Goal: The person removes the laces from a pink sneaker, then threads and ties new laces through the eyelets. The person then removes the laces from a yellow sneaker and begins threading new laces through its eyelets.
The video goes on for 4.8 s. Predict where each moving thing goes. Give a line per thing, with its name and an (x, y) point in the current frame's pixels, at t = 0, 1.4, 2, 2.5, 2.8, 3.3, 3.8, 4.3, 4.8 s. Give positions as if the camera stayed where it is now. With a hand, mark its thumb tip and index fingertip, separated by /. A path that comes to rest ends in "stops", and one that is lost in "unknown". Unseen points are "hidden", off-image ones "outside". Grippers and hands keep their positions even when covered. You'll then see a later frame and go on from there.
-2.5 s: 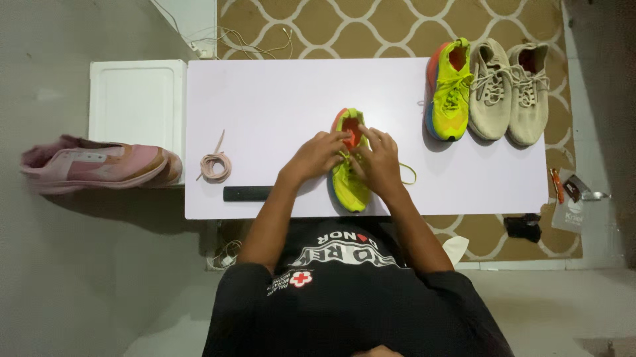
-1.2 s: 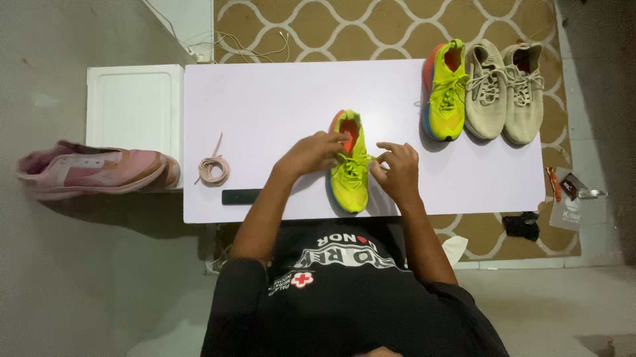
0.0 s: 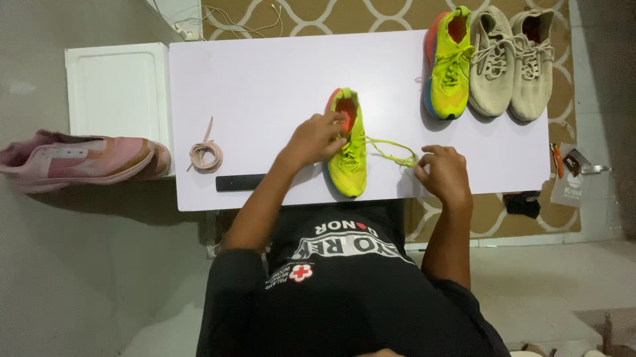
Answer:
yellow shoelace: (383, 150) (347, 148) (349, 145) (351, 147) (354, 149) (338, 145) (351, 146) (341, 149) (329, 149)
left hand: (344, 142)/(341, 134) (335, 145)/(334, 136) (340, 139)/(340, 133) (343, 146)/(344, 136) (352, 144)/(351, 137) (311, 140)/(308, 138) (352, 146)/(349, 138) (327, 139)/(325, 137) (289, 132)/(287, 125)
right hand: (418, 168)/(421, 168) (355, 144)/(359, 136) (358, 144)/(362, 135) (359, 144)/(361, 136) (358, 145)/(360, 138) (359, 143)/(360, 137) (358, 144)/(360, 137) (360, 143)/(366, 132) (359, 143)/(365, 133)

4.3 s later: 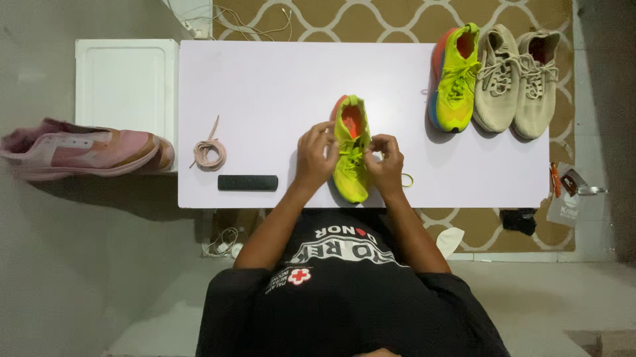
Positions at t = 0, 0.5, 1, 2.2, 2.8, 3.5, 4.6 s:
yellow shoelace: (349, 154) (336, 154) (353, 156) (358, 153) stops
left hand: (335, 143)/(334, 141) (297, 134)/(295, 128) (346, 157)/(346, 148) (354, 155)/(353, 150) (361, 157)/(357, 150) (357, 154)/(356, 148) (360, 157)/(358, 155)
right hand: (368, 149)/(374, 139) (366, 149)/(373, 139) (369, 148)/(374, 141) (367, 152)/(375, 147) (369, 152)/(375, 150) (365, 156)/(375, 147) (364, 159)/(372, 152)

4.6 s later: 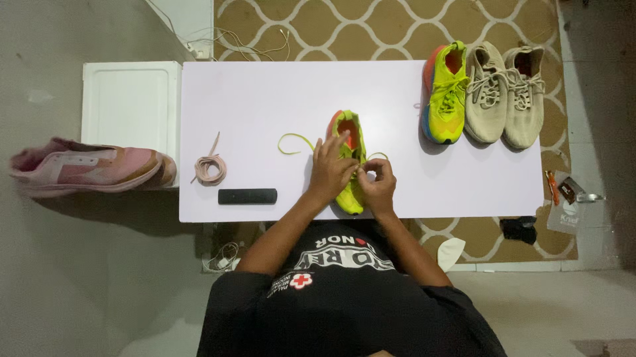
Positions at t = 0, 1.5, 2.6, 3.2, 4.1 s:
left hand: (356, 168)/(354, 166) (351, 166)/(351, 163) (352, 162)/(350, 158) (340, 169)/(335, 168) (357, 164)/(353, 152)

